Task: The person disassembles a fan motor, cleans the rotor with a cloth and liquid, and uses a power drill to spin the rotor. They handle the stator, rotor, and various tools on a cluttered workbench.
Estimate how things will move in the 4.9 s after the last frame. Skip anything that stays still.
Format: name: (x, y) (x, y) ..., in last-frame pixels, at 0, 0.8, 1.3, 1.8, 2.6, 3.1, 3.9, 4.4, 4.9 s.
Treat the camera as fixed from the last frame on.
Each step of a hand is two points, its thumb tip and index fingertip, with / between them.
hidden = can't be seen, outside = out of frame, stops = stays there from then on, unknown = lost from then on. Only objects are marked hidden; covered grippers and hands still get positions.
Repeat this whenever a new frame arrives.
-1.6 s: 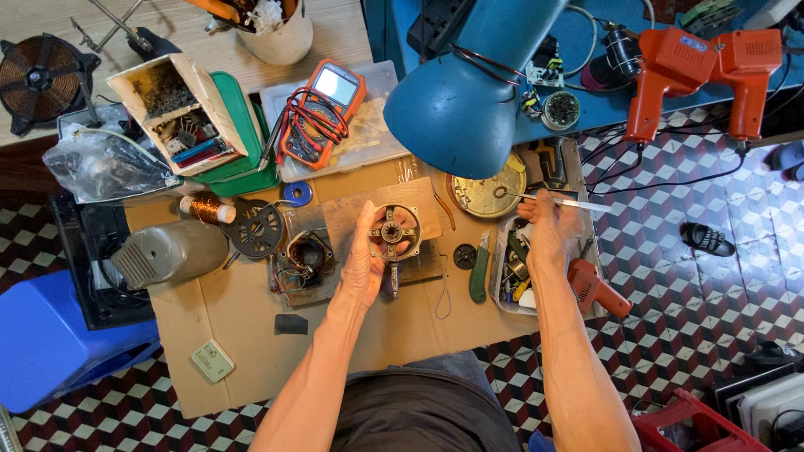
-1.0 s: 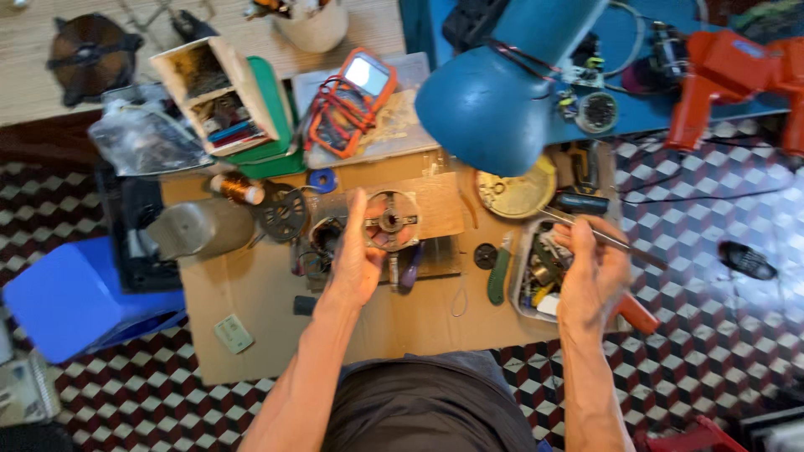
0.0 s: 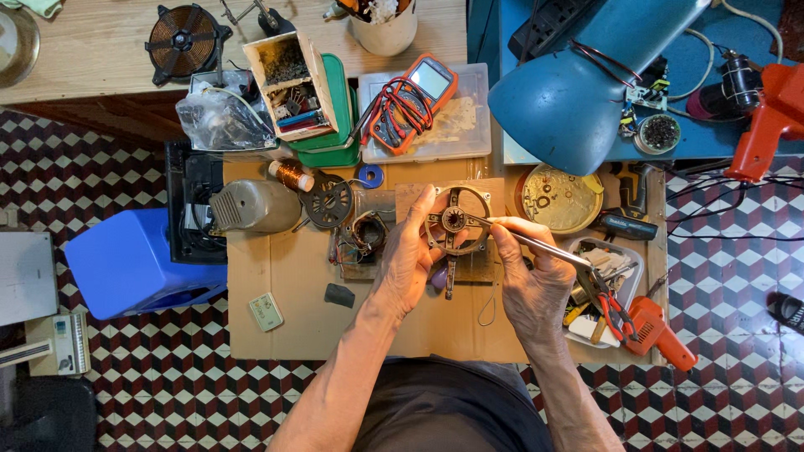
round metal motor end bracket: (455, 220) (458, 225) (453, 220) (436, 214) (437, 208) (441, 215) (332, 305) (409, 267) (436, 257)
long metal tweezers: (534, 244) (573, 248) (489, 268) (474, 259) stops
left hand: (426, 192)/(454, 193) (427, 200)/(457, 212) (422, 196)/(439, 197) (406, 202)/(422, 200) (428, 209)/(428, 199) (432, 198)/(424, 186) (330, 304)/(331, 295) (400, 259)/(395, 250) (393, 252)/(391, 239)
right hand: (496, 233)/(501, 222) (549, 236)/(544, 230) (482, 281)/(485, 293) (502, 230)/(514, 217) (520, 322)/(525, 308) (526, 355)/(535, 342) (488, 351)/(499, 335) (490, 364)/(502, 349) (486, 368)/(497, 352)

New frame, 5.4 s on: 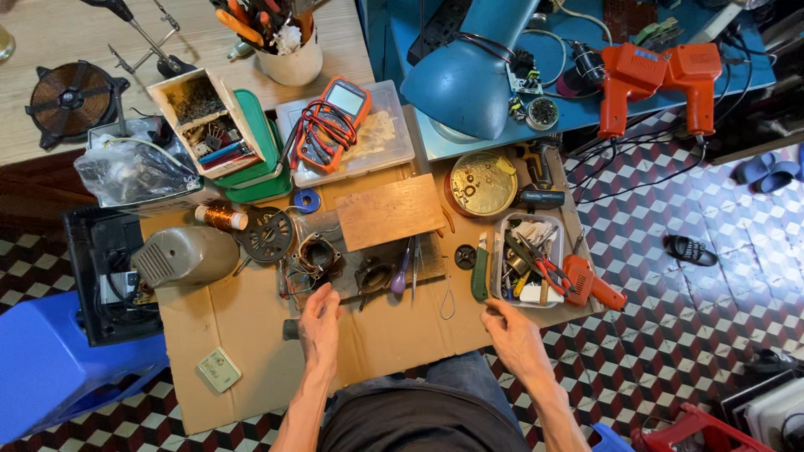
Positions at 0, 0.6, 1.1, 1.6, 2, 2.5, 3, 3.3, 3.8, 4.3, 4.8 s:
copper-wound stator with wires: (317, 255) (317, 255) (317, 255) (317, 255) (317, 255) (317, 255) (317, 255) (334, 252) (304, 292) (215, 375) (208, 350)
black round vented plate: (266, 234) (266, 234) (266, 234) (266, 234) (266, 234) (266, 234) (266, 234) (266, 234) (266, 234) (281, 238) (297, 262)
left hand: (333, 297)/(328, 289) (427, 270)/(419, 263) (453, 228)/(465, 235) (442, 280)/(427, 271) (366, 305)/(364, 302) (324, 291)/(303, 285) (349, 269)/(316, 232) (345, 267)/(318, 224) (330, 298)/(270, 269) (245, 378)/(171, 363) (235, 360)/(171, 332)
right hand: (487, 317)/(490, 305) (551, 225)/(548, 219) (535, 228)/(541, 224) (522, 230)/(523, 220) (478, 271)/(478, 251) (468, 295)/(472, 274) (489, 330)/(494, 308) (480, 341)/(484, 318) (409, 332)/(409, 325) (306, 243)/(315, 250) (329, 271)/(331, 273)

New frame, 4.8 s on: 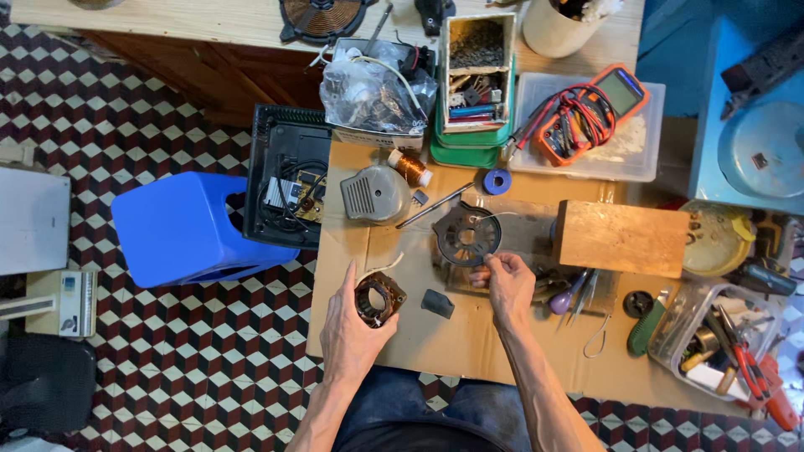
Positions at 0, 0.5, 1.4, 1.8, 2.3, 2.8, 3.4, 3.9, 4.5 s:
copper-wound stator with wires: (377, 298) (426, 274) (440, 268) (477, 243) (475, 245) (498, 235) (494, 242) (498, 251) (471, 247)
black round vented plate: (467, 236) (472, 252) (475, 244) (471, 260) (469, 248) (481, 251) stops
left hand: (396, 318)/(349, 263) (438, 299)/(400, 226) (451, 294)/(411, 222) (487, 266)/(449, 194) (485, 270)/(443, 199) (506, 259)/(471, 189) (486, 267)/(482, 203) (498, 271)/(481, 215) (487, 257)/(461, 212)
right hand: (490, 258)/(489, 260) (493, 285)/(490, 283) (511, 243)/(511, 250) (495, 270)/(491, 273) (496, 262)/(494, 260) (509, 283)/(505, 287) (501, 298)/(491, 299) (505, 301)/(495, 302) (493, 261)/(465, 255)

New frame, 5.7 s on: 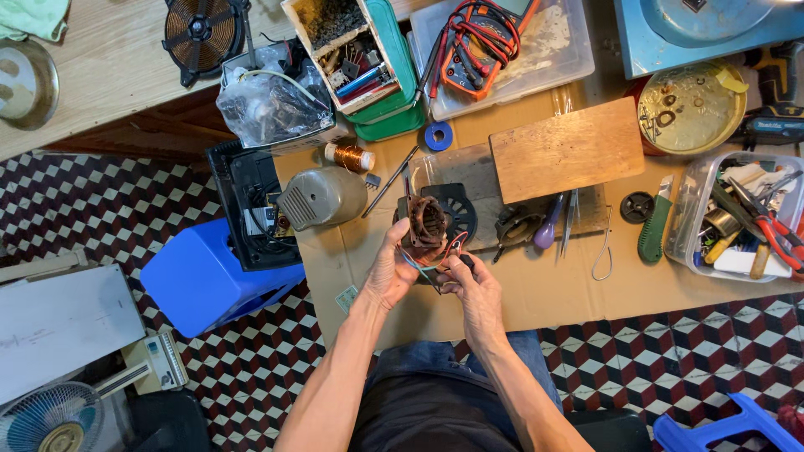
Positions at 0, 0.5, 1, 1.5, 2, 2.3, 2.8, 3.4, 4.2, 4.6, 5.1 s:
copper-wound stator with wires: (426, 226) (424, 218) (433, 227) (434, 228) (438, 232) (438, 228) (463, 231) (462, 220) (452, 228) (449, 232) (441, 204)
black round vented plate: (450, 217) (450, 217) (450, 217) (450, 217) (450, 217) (450, 217) (450, 217) (450, 217) (440, 232) (441, 232) (437, 204)
gray plastic motor cover: (323, 198) (323, 198) (323, 198) (323, 198) (323, 198) (323, 198) (323, 198) (314, 203) (316, 214) stops
left hand: (404, 222)/(427, 219) (423, 224)/(416, 206) (454, 238)/(405, 201) (410, 246)/(398, 228) (429, 244)/(406, 226) (409, 239)/(406, 233) (435, 242)/(422, 231) (327, 232)/(267, 213) (409, 235)/(400, 232) (436, 239)/(411, 230) (432, 208)/(402, 198)
right hand: (456, 260)/(449, 253) (452, 261)/(446, 258) (454, 263)/(470, 246) (428, 251)/(431, 219) (432, 241)/(432, 219) (431, 231)/(429, 212) (477, 269)/(484, 250) (481, 252)/(481, 255) (469, 230)/(490, 226) (444, 215)/(473, 211) (442, 185)/(464, 180)

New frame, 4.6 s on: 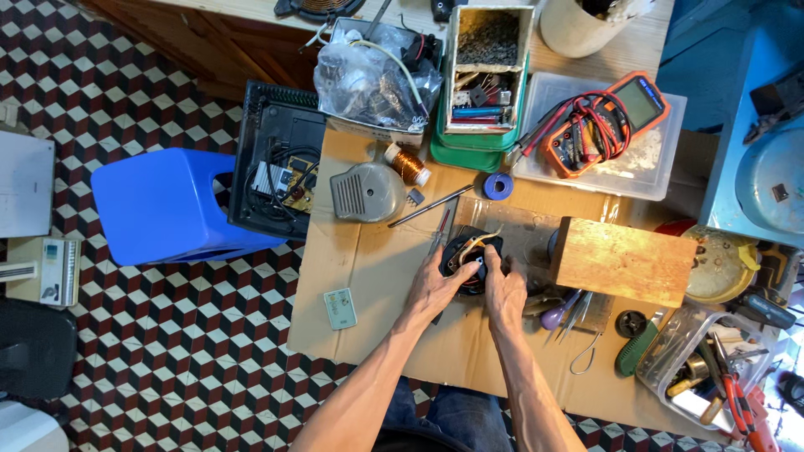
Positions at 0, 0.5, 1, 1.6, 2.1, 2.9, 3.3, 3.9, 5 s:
copper-wound stator with wires: (471, 261) (478, 233) (486, 238) (486, 227) stops
black round vented plate: (471, 260) (479, 232) (485, 236) (480, 232) stops
gray plastic motor cover: (367, 192) (367, 192) (367, 192) (377, 196) (317, 230) (350, 186) (397, 156) (375, 159) (375, 159)
spool of copper wire: (407, 164) (407, 164) (407, 164) (407, 164) (407, 164) (449, 171) (460, 168) stops
small blue solder spool: (498, 186) (498, 186) (498, 186) (498, 186) (498, 186) (505, 177) (508, 173) (497, 172) (497, 172)
small pale green flat box: (339, 308) (339, 308) (339, 308) (339, 308) (339, 308) (339, 308) (339, 308) (336, 298) (406, 242)
dark gray sandpaper scrap: (432, 307) (432, 307) (432, 307) (432, 307) (432, 307) (432, 307) (432, 307) (418, 297) (520, 357)
left hand: (476, 267)/(440, 245) (482, 236)/(447, 211) (492, 232)/(476, 217) (405, 229)/(354, 168) (339, 252)/(279, 202) (370, 212)/(326, 148) (410, 195)/(364, 125) (357, 302)/(318, 281) (529, 340)/(525, 337)
right hand: (491, 248)/(508, 253) (500, 219)/(511, 221) (520, 225)/(512, 228) (500, 263)/(530, 255) (471, 264)/(495, 240) (474, 185)/(476, 172) (464, 216)/(475, 201) (426, 309)/(438, 300) (535, 359)/(526, 351)

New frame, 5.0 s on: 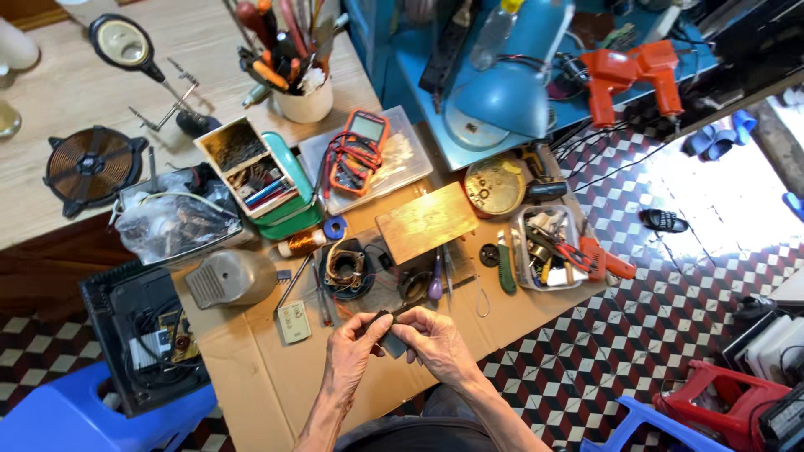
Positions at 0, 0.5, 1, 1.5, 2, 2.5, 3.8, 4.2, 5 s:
round metal motor end bracket: (416, 285) (416, 285) (416, 285) (416, 285) (416, 285) (416, 299) (517, 238) stops
dark gray sandpaper scrap: (391, 336) (514, 261) (532, 234) stops
left hand: (385, 319)/(389, 321) (435, 295)/(435, 297) (478, 294)/(469, 295) (434, 299)/(424, 291) (385, 299)/(375, 291) (410, 310)/(395, 300) (497, 251)/(487, 253) stops
right hand: (398, 330)/(395, 330) (530, 267)/(526, 265) (537, 229)/(537, 229) (559, 228)/(556, 219) (502, 227)/(493, 222) (523, 280)/(516, 279) (531, 229)/(512, 234) (530, 229)/(511, 235) (530, 228)/(511, 227)

